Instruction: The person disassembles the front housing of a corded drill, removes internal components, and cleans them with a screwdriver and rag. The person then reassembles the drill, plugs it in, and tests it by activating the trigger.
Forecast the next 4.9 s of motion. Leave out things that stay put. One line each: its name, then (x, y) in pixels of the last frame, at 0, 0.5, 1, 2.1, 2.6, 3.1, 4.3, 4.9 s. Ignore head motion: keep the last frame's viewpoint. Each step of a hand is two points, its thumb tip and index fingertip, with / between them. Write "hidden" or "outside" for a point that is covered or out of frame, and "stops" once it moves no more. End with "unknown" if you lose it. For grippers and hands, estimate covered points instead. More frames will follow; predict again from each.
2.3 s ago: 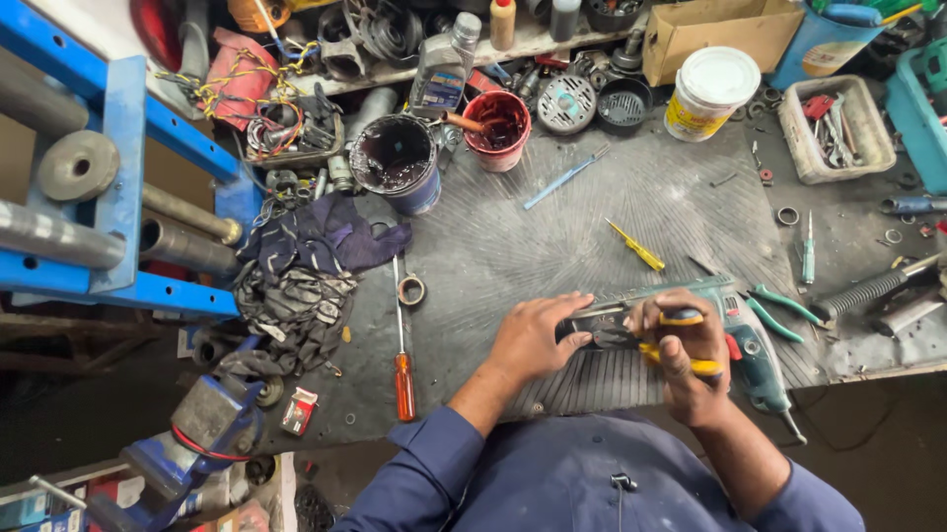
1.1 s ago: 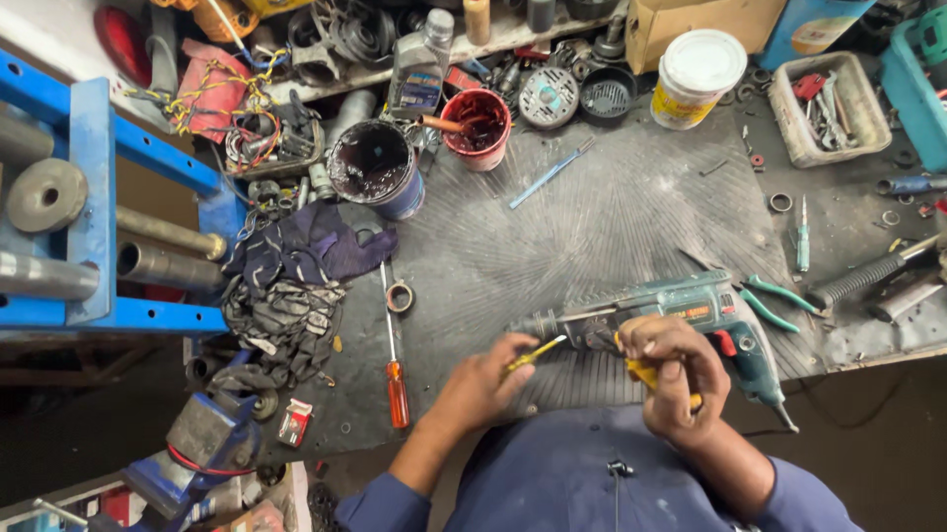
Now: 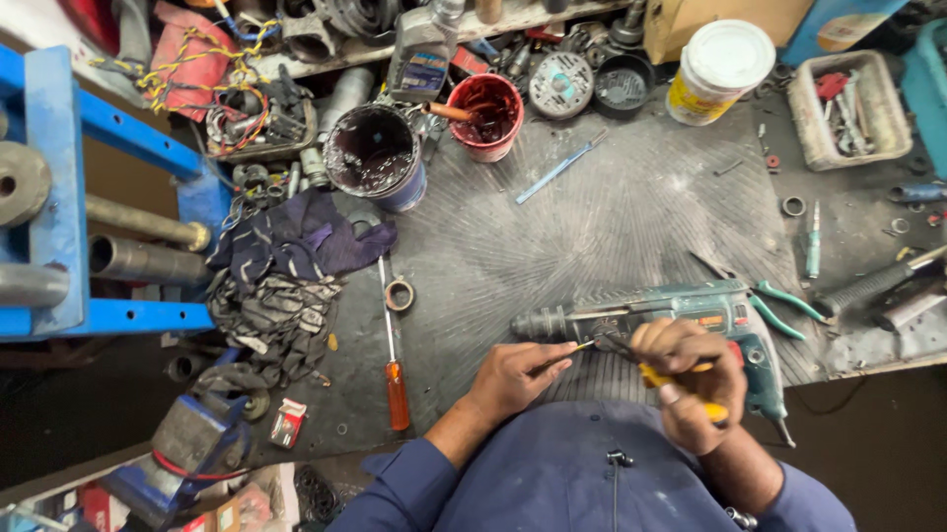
teal and grey corded hammer drill: (669, 310) (669, 310) (669, 310) (655, 297) (653, 291) (638, 289) (669, 299) (669, 299)
yellow-handled long-nose pliers: (657, 372) (656, 370) (664, 359) (675, 351) (669, 345) (668, 342) (721, 153) (705, 180)
small yellow screwdriver: (562, 353) (574, 355) (590, 382) (560, 351) (559, 341) (555, 356) (518, 364) (477, 330)
black and red selector knob: (608, 340) (608, 340) (608, 340) (608, 340) (608, 340) hidden (628, 191) (648, 167)
left hand: (568, 370)/(573, 348) (574, 362)/(578, 339) (585, 378)/(585, 356) (573, 364)/(575, 350) (575, 354)/(574, 343) (575, 357)/(574, 348) (530, 365)/(513, 360) (511, 369)/(493, 332)
right hand: (670, 402)/(679, 379) (661, 384)/(664, 367) (668, 381)/(661, 365) (682, 368)/(684, 339) (668, 360)/(681, 326) (667, 365)/(644, 360) (795, 85)/(765, 74) (806, 116)/(714, 135)

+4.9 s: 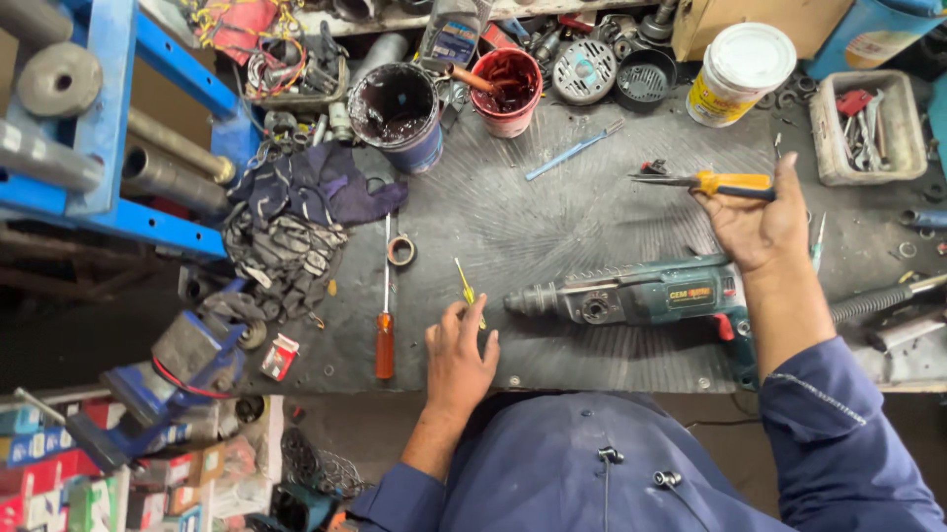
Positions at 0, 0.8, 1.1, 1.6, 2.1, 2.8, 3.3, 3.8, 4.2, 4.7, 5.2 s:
teal and grey corded hammer drill: (654, 294) (650, 296) (653, 293) (618, 326) (634, 299) (622, 341) (669, 396) (693, 395) (699, 385) (673, 372) (632, 318)
yellow-handled long-nose pliers: (707, 183) (687, 222) stops
small yellow screwdriver: (468, 291) (497, 293) stops
small black rubber chuck cap: (513, 303) (516, 302) (519, 307) (525, 314) (582, 240) (525, 335) (643, 409) (698, 409) (727, 409) (682, 384) (547, 269)
left hand: (494, 336)/(483, 297) (500, 342)/(495, 300) (536, 321)/(533, 275) (579, 355)/(561, 299) (703, 271)/(687, 243) (692, 322)/(678, 315) (822, 419)/(804, 404) (930, 517)/(944, 377) (909, 511)/outside outside/(943, 359) (709, 307)/(713, 275)
right hand: (805, 126)/(719, 138) (692, 320)/(761, 283) (713, 326)/(762, 278) (681, 354)/(691, 314) (669, 349)/(673, 320) (673, 364)/(663, 319) (686, 373)/(674, 333) (694, 382)/(683, 345) (699, 385)/(687, 336) (689, 385)/(681, 341) (684, 361)/(681, 327)

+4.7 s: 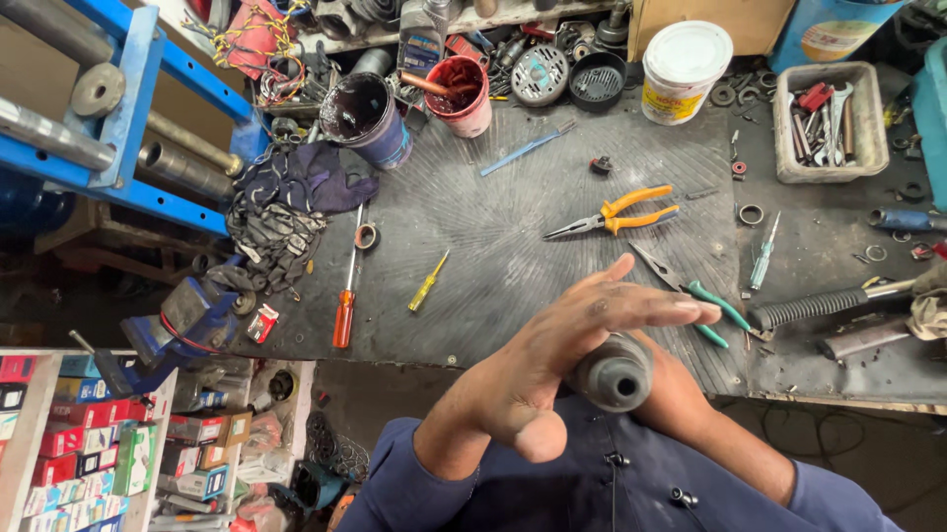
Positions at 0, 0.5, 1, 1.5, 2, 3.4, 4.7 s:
teal and grey corded hammer drill: (610, 369) (536, 300) (530, 286) (524, 273) (516, 278) (479, 285) (504, 275)
small yellow screwdriver: (429, 281) (429, 281) (429, 281) (429, 281) (429, 281) (426, 272) (440, 259)
small black rubber chuck cap: (626, 386) (475, 253) (477, 222) (473, 206) (478, 212) (465, 212) (455, 226)
left hand: (523, 454)/(676, 315) (468, 257)/(518, 241) (490, 235)/(506, 216) (502, 228)/(507, 208) (516, 229)/(515, 194) (433, 299)/(420, 269) (434, 293)/(430, 252)
right hand: (602, 377)/(601, 333) (594, 350)/(594, 318) (589, 343)/(589, 310) (587, 287)/(586, 251) (470, 217)/(449, 189) (454, 254)/(442, 213) (463, 235)/(445, 248)

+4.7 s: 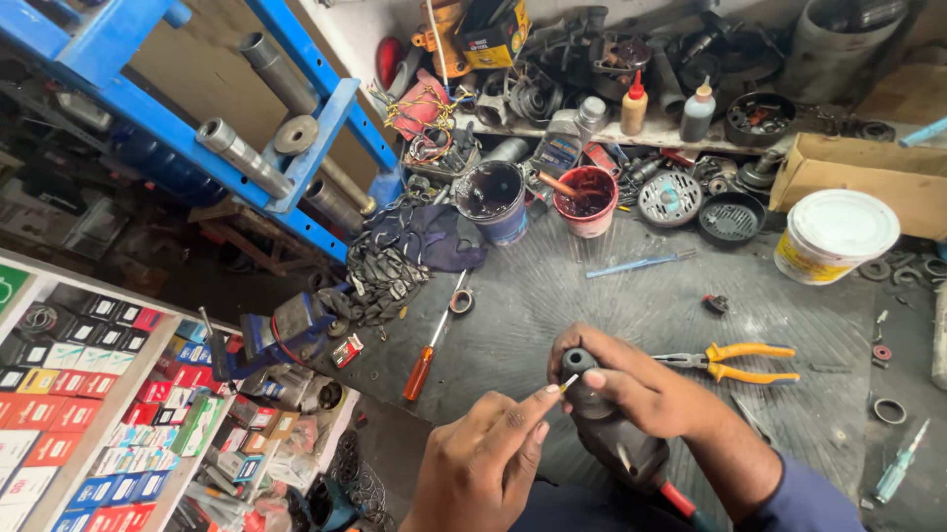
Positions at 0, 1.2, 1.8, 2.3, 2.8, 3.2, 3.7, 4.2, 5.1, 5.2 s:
teal and grey corded hammer drill: (616, 429) (631, 423) (617, 431) (615, 440) (611, 442) (610, 440) (602, 443) (607, 436) (621, 410) (619, 412)
small yellow screwdriver: (556, 393) (588, 366) (573, 377) (565, 379) (555, 381) (547, 383) (537, 356) (517, 308) (530, 315) (516, 298)
small black rubber chuck cap: (577, 361) (600, 337) (589, 348) (584, 354) (586, 361) (586, 358) (570, 373) (543, 323) (545, 325) (520, 306)
left hand: (542, 425)/(551, 386) (569, 410)/(584, 364) (568, 410)/(571, 378) (574, 399)/(570, 379) (549, 408)/(563, 379) (546, 389)/(548, 369) (574, 387)/(569, 356) (531, 313)/(541, 328) (550, 316)/(542, 324) (531, 293)/(517, 284)
right hand: (585, 377)/(559, 376) (613, 358)/(578, 343) (603, 367)/(573, 348) (596, 375)/(574, 354) (595, 378)/(573, 363) (599, 372)/(571, 362) (577, 411)/(568, 375) (589, 404)/(576, 367) (638, 368)/(622, 332) (636, 365)/(621, 332)

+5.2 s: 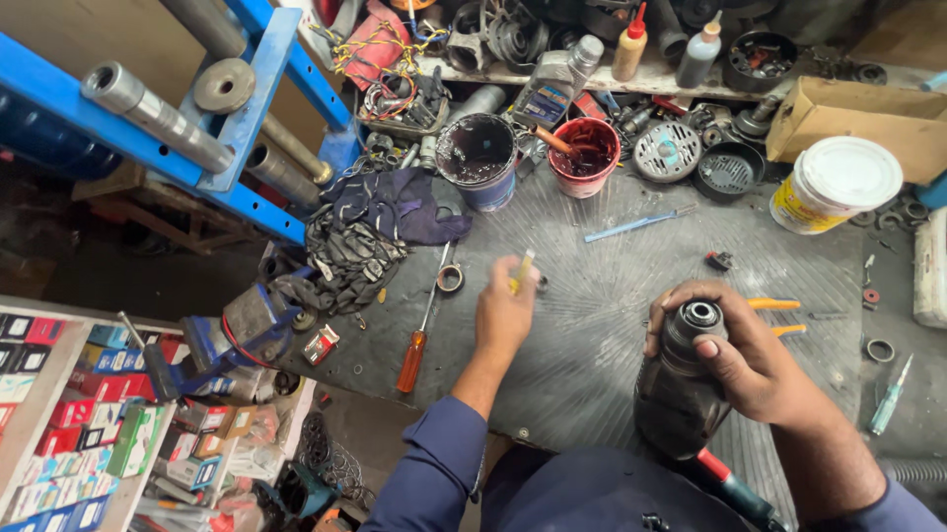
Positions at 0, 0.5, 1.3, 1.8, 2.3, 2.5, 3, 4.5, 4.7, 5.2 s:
teal and grey corded hammer drill: (681, 396) (660, 394) (655, 481) (710, 460) (707, 472) (680, 467) (661, 486) (665, 472) stops
small yellow screwdriver: (522, 272) (487, 276) (529, 334) (604, 427) (634, 449) (633, 447) (598, 476) (602, 473) (605, 471) (612, 471)
left hand: (533, 264)/(514, 254) (479, 282)/(487, 276) (523, 353)/(518, 331) (623, 445)/(639, 406) (639, 457)/(653, 421) (608, 479)/(623, 446) (574, 513)/(583, 473) (586, 514)/(590, 473) (583, 509)/(590, 471) (589, 515)/(591, 484)
right hand: (700, 345)/(669, 307) (681, 332)/(678, 296) (616, 451)/(613, 428) (668, 460)/(661, 414) (664, 448)/(634, 415) (631, 473)/(613, 442) (602, 505)/(608, 469) (608, 489)/(610, 458) (611, 489)/(613, 458) (617, 484)/(613, 455)

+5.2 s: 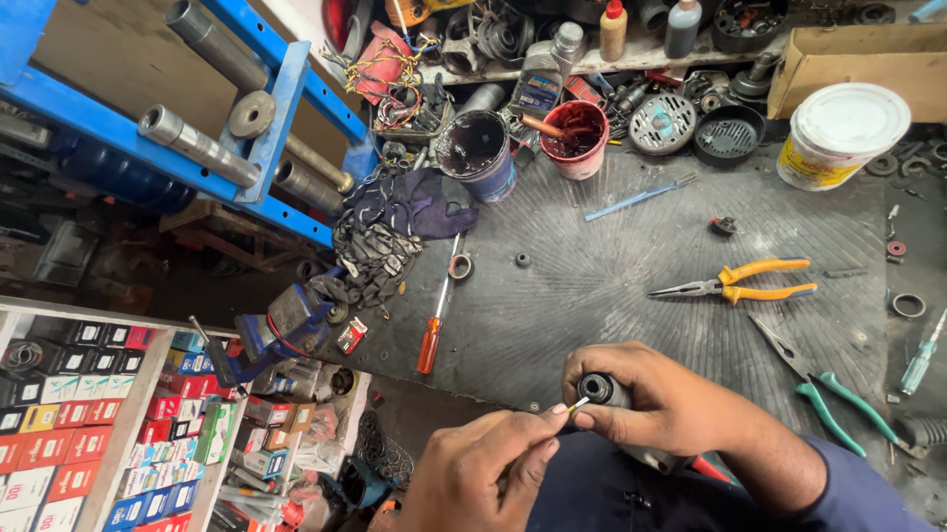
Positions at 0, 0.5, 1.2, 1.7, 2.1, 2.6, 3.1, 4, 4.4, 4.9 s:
teal and grey corded hammer drill: (627, 414) (638, 420) (629, 425) (625, 430) (628, 434) (605, 413) (614, 413) (614, 408) (626, 409) (630, 413)
small yellow screwdriver: (568, 411) (585, 400) (580, 405) (517, 413) (558, 390) (513, 253) (518, 234) (551, 422) (574, 408) (574, 402)
left hand: (547, 449)/(547, 422) (583, 421)/(583, 396) (567, 428)/(576, 398) (543, 424)/(536, 368) (582, 397)/(580, 376) (530, 248)/(525, 247) (538, 228)/(524, 230) (534, 451)/(539, 420) (564, 438)/(560, 420) (560, 429)/(562, 409)
right hand: (579, 426)/(581, 403) (610, 379)/(593, 394) (595, 382)/(583, 398) (593, 386)/(586, 412) (598, 388)/(577, 396) (570, 451)/(578, 416) (583, 448)/(584, 418) (580, 430)/(575, 406) (585, 430)/(570, 394) (586, 419)/(577, 391)

